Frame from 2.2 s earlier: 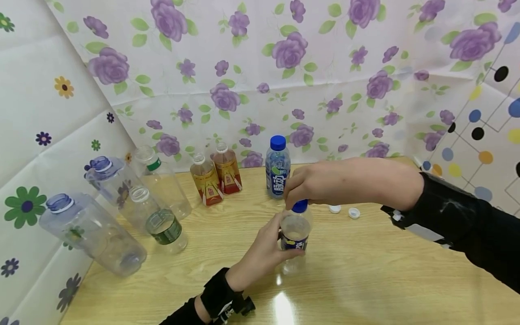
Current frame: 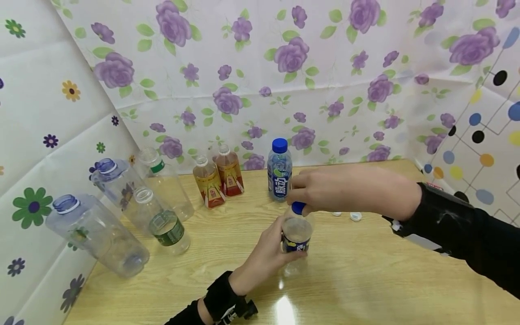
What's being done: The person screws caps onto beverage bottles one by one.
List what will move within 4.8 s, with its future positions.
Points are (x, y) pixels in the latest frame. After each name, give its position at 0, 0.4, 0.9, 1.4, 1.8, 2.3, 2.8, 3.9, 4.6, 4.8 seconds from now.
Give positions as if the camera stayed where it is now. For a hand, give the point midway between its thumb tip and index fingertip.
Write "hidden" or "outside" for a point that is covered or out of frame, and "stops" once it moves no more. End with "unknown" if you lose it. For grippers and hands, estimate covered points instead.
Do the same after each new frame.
clear Pepsi bottle: (296, 240) (293, 238) (294, 238) (295, 237) (283, 222) (277, 192) (284, 192) stops
blue bottle cap: (299, 208) (299, 203) (300, 204) (299, 203) (288, 191) (276, 160) (287, 159) stops
iced tea bottle with red and yellow label: (209, 183) (209, 183) (209, 183) (209, 183) (209, 183) (209, 183) (209, 183) (209, 181) (255, 200) (294, 230)
left hand: (297, 229) (297, 230) (297, 231) (297, 230) (287, 218) (279, 190) (282, 196) (206, 169) (259, 189) (297, 218)
right hand: (293, 208) (296, 207) (324, 222) (337, 212) (349, 209) (348, 213) stops

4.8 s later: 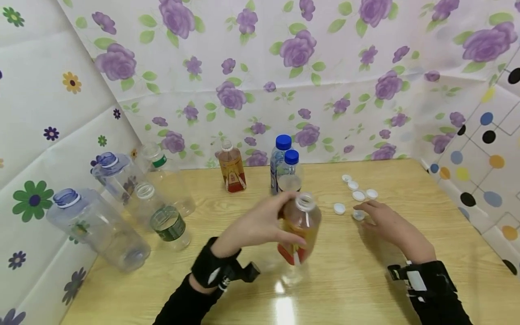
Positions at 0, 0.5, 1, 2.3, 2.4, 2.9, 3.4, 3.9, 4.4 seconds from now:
iced tea bottle with red and yellow label: (298, 231) (316, 248) stops
white bottle cap: (358, 214) (358, 214) (358, 216) (322, 218) (321, 219) (321, 223) stops
left hand: (300, 217) (318, 237) stops
right hand: (350, 215) (348, 214) (347, 217) (319, 221) (319, 224) (320, 229) (310, 226) (313, 227) (312, 231)

